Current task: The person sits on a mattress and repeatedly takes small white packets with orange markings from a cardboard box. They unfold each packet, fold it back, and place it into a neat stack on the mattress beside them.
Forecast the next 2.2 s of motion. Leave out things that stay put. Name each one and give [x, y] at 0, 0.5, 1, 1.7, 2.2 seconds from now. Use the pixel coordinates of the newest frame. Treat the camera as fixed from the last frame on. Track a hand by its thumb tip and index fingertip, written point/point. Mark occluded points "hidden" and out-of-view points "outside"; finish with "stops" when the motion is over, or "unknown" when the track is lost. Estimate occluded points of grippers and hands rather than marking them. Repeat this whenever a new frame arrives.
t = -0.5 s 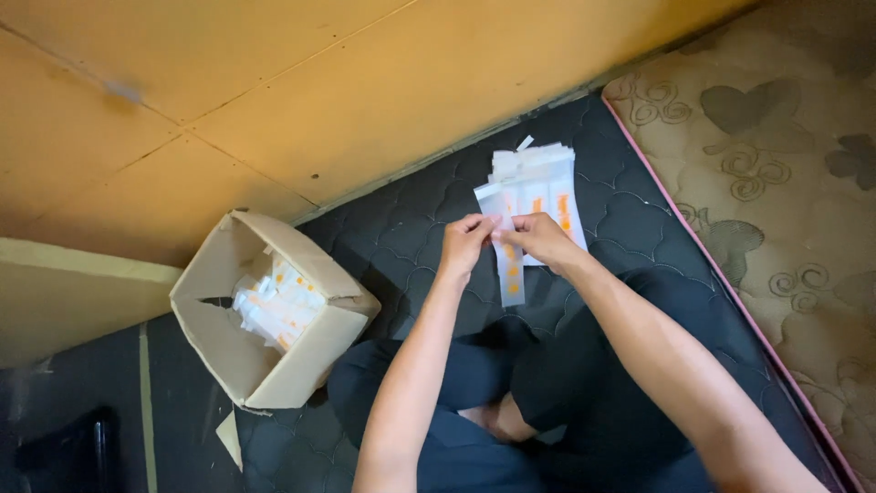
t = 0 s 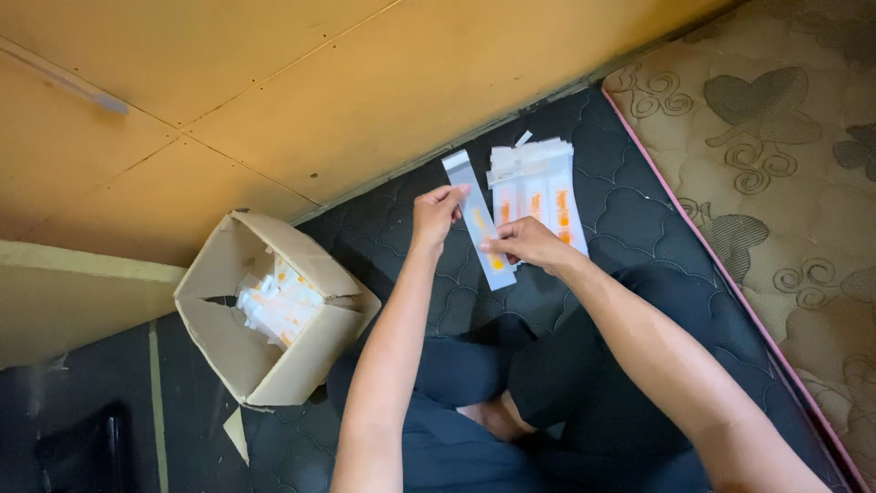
long translucent white packet with orange markings: [478, 220] [468, 210] [467, 210] [463, 209] [461, 227]
left hand: [464, 193]/[469, 195] [455, 175]/[457, 178] [449, 181]/[452, 181] [435, 190]/[435, 191] [421, 244]/[423, 242]
right hand: [482, 247]/[489, 250] [482, 280]/[485, 280] [491, 266]/[489, 266] [508, 251]/[509, 251] [529, 209]/[524, 211]

